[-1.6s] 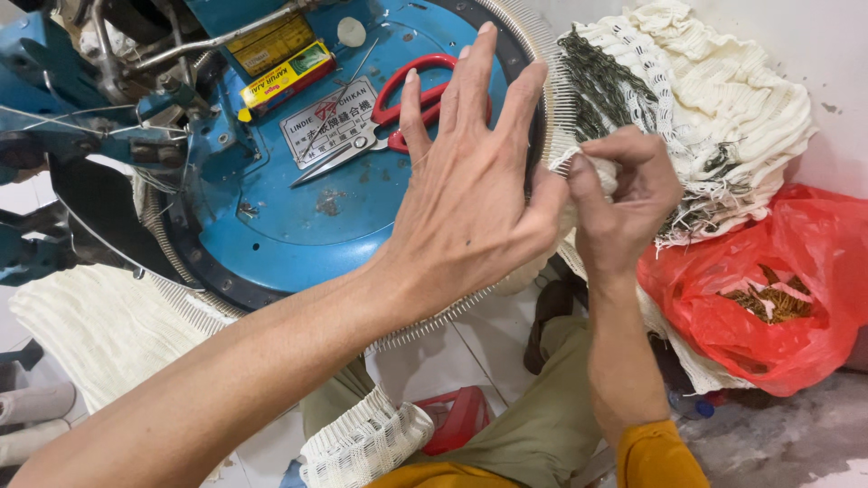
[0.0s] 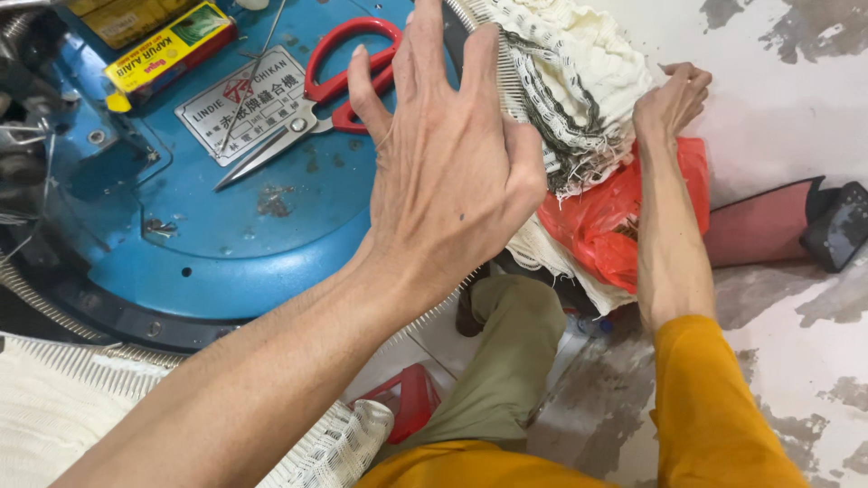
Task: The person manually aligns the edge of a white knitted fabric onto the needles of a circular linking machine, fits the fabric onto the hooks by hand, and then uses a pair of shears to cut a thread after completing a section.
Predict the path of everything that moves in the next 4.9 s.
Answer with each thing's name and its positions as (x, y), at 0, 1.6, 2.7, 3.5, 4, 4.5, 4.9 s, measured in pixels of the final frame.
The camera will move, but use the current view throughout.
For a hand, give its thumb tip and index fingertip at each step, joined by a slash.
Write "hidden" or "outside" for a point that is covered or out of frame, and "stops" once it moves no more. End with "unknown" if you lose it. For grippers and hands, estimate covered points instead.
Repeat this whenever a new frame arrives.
white knit panel with dark green edge: (576, 88) (557, 475) (315, 428) (251, 420) (207, 418) (208, 417) (192, 413)
circular needle ring of the linking machine: (231, 136) (292, 190) stops
left hand: (501, 146)/(496, 70) outside outside (58, 463)/(36, 462) (46, 454)/(11, 458) (33, 437)/(4, 427) (20, 445)/outside
right hand: (663, 100)/(666, 73) (680, 408)/(679, 372) (344, 413)/(371, 388) (307, 409)/(341, 387) (223, 418)/(218, 408) (256, 406)/(237, 404) (242, 396)/(220, 398)

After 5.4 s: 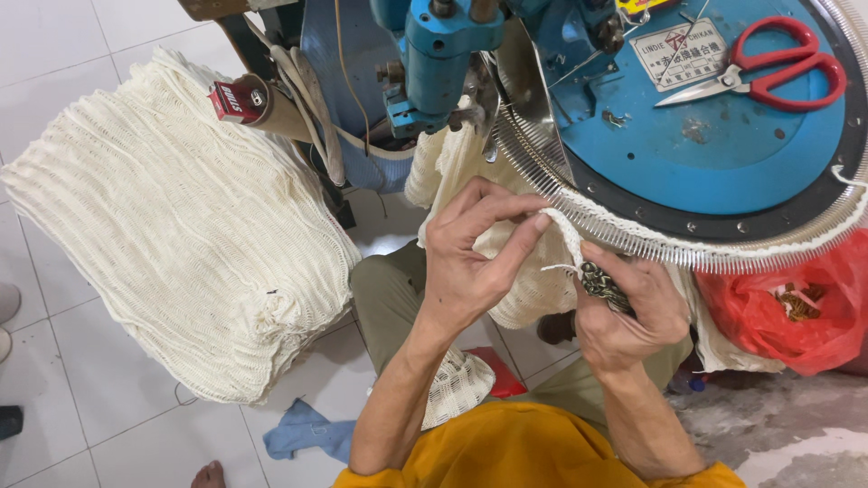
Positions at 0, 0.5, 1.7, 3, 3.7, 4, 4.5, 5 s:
white knit panel with dark green edge: (545, 264) (544, 261) (576, 281) (590, 280) (618, 288) (630, 290) (647, 294) (650, 298)
left hand: (547, 217)/(548, 200) (545, 214)/(544, 198) (569, 207)/(564, 222) (587, 215)/(569, 228) (631, 220)/(620, 262) (642, 231)/(626, 272) (659, 238)/(642, 271) (652, 234)/(644, 265)
right hand: (580, 274)/(589, 253) (576, 277)/(586, 261) (622, 281)/(628, 287) (617, 304)/(623, 298) (671, 316)/(659, 298) (679, 307)/(667, 295) (675, 325)/(652, 293) (682, 304)/(673, 285)

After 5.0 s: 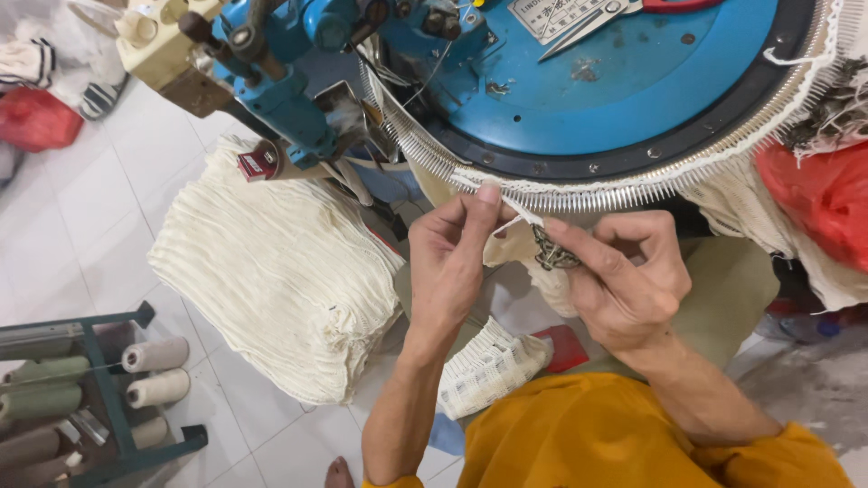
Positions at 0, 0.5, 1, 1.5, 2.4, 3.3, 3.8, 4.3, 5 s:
white knit panel with dark green edge: (526, 244) (532, 270) (533, 231) (536, 285) (490, 282) (502, 274) (504, 277) (506, 245) (567, 283)
circular needle ring of the linking machine: (599, 75) (599, 75) (599, 75) (599, 78) (561, 93) (535, 116) (535, 116) (535, 116) (551, 108)
left hand: (497, 188)/(513, 216) (487, 205)/(487, 203) (489, 224)/(498, 212) (495, 224)/(492, 224) (425, 214)/(426, 206) (451, 210)/(439, 208) (453, 223)/(450, 217) (462, 226)/(471, 206) (511, 225)/(512, 216)
right hand: (570, 242)/(553, 227) (579, 229)/(598, 229) (555, 234)/(566, 222) (598, 246)/(613, 223) (523, 254)/(539, 263) (553, 232)/(566, 216) (549, 239)/(567, 215) (541, 222)/(574, 252) (640, 226)/(656, 210)

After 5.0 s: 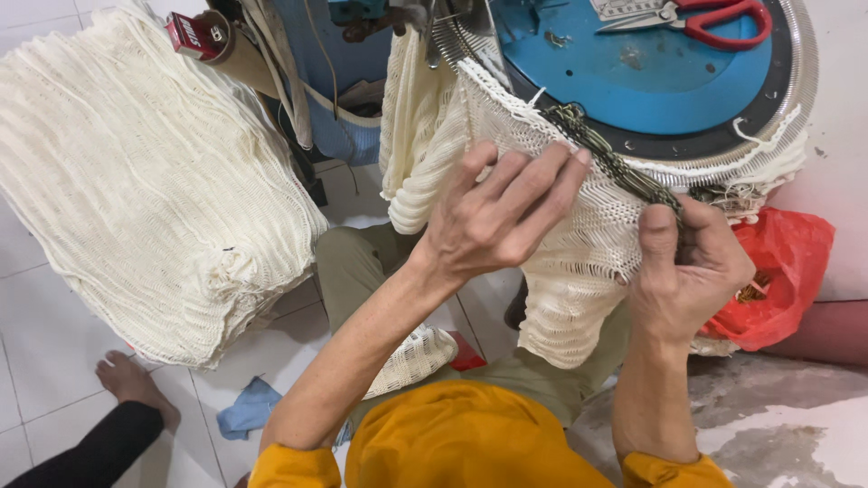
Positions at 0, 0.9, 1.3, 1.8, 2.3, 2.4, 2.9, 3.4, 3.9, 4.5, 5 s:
white knit panel with dark green edge: (583, 244) (590, 235) (572, 207) (558, 239) (565, 225) (567, 225) (558, 232) (558, 240) (570, 235) (560, 237) (552, 231)
left hand: (567, 162)/(582, 147) (579, 163)/(593, 143) (559, 154)/(567, 137) (529, 153)/(557, 138) (546, 156)/(562, 139) (543, 155)/(563, 134) (545, 166)/(566, 144) (539, 168)/(563, 149) (554, 164)/(562, 150) (548, 158)/(555, 147) (552, 163)/(571, 145)
right hand: (659, 207)/(664, 201) (644, 190)/(670, 194) (619, 216)/(604, 241) (651, 239)/(651, 288) (653, 214)/(647, 265) (651, 209)/(648, 263) (628, 194)/(635, 210) (660, 240)/(674, 232) (658, 210)/(651, 248) (631, 213)/(636, 211) (612, 197)/(636, 212)

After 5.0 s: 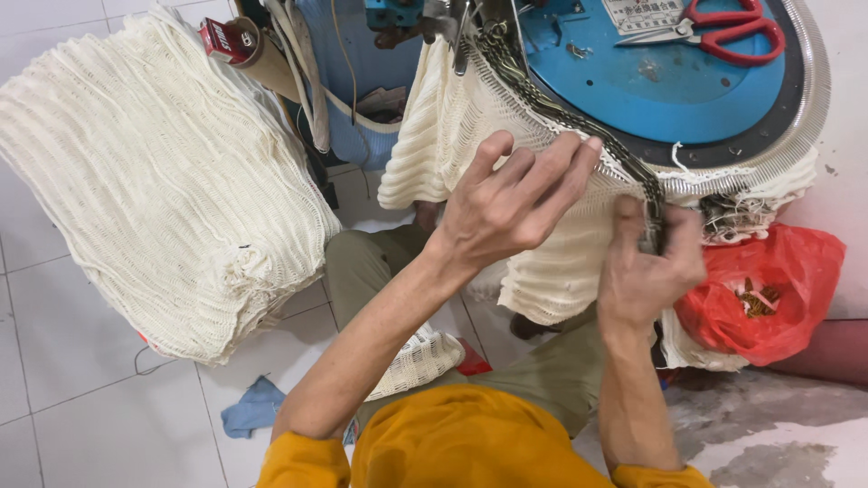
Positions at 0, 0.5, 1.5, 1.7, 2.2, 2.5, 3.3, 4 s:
white knit panel with dark green edge: (570, 230) (597, 242) (657, 234) (683, 244) (687, 249) (686, 252) (667, 245) (683, 232)
circular needle ring of the linking machine: (643, 73) (650, 71) (659, 64) stops
left hand: (573, 163)/(592, 145) (597, 169)/(616, 154) (650, 166)/(699, 133) (674, 190)/(723, 132) (708, 178)/(721, 191) (697, 175)/(712, 186) (639, 173)/(662, 169) (651, 164)/(677, 161)
right hand: (628, 200)/(650, 215) (699, 219)/(694, 244) (685, 230)/(704, 235) (718, 231)/(730, 225) (693, 240)/(712, 237) (710, 238)/(712, 226) (745, 218)/(744, 210) (751, 201)/(752, 193)

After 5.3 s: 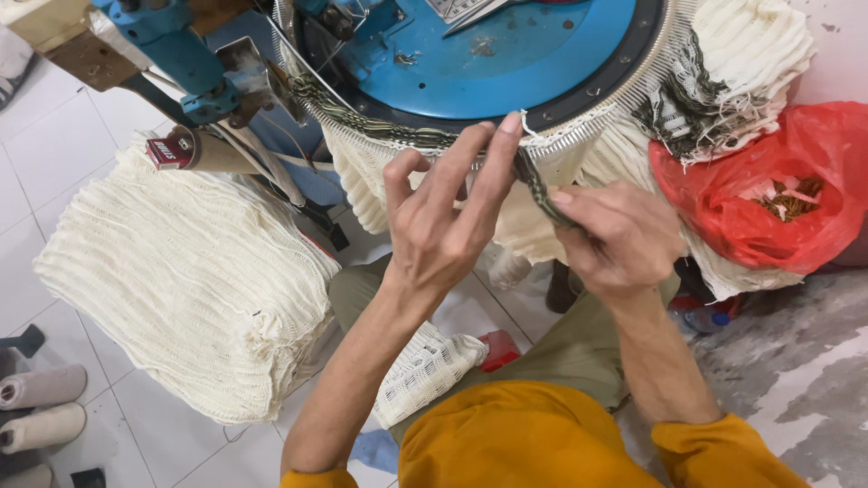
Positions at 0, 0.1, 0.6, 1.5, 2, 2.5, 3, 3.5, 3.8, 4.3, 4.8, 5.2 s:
white knit panel with dark green edge: (518, 210) (521, 208) (537, 203) (534, 206) (534, 206) (532, 211) (531, 207) (536, 213) (541, 212) (554, 204) (568, 192) (585, 187)
left hand: (504, 141)/(509, 124) (502, 152)/(501, 146) (496, 156)/(507, 148) (513, 158)/(498, 148) (519, 160)/(506, 148) (507, 157)/(501, 152) (522, 166)/(499, 143) (521, 166)/(514, 150) (515, 161)/(516, 157) (532, 156)/(519, 152) (555, 156)/(538, 150) (565, 142)/(564, 145)
right hand: (561, 205)/(568, 186) (554, 209)/(560, 194) (584, 156)/(596, 140) (581, 145)/(595, 140) (580, 139)/(593, 137) (582, 149)/(595, 142) (577, 141)/(591, 140) (577, 140)/(592, 135) (578, 147)/(609, 149) (644, 145)/(647, 142) (629, 124)/(634, 121) (629, 118)/(637, 117)

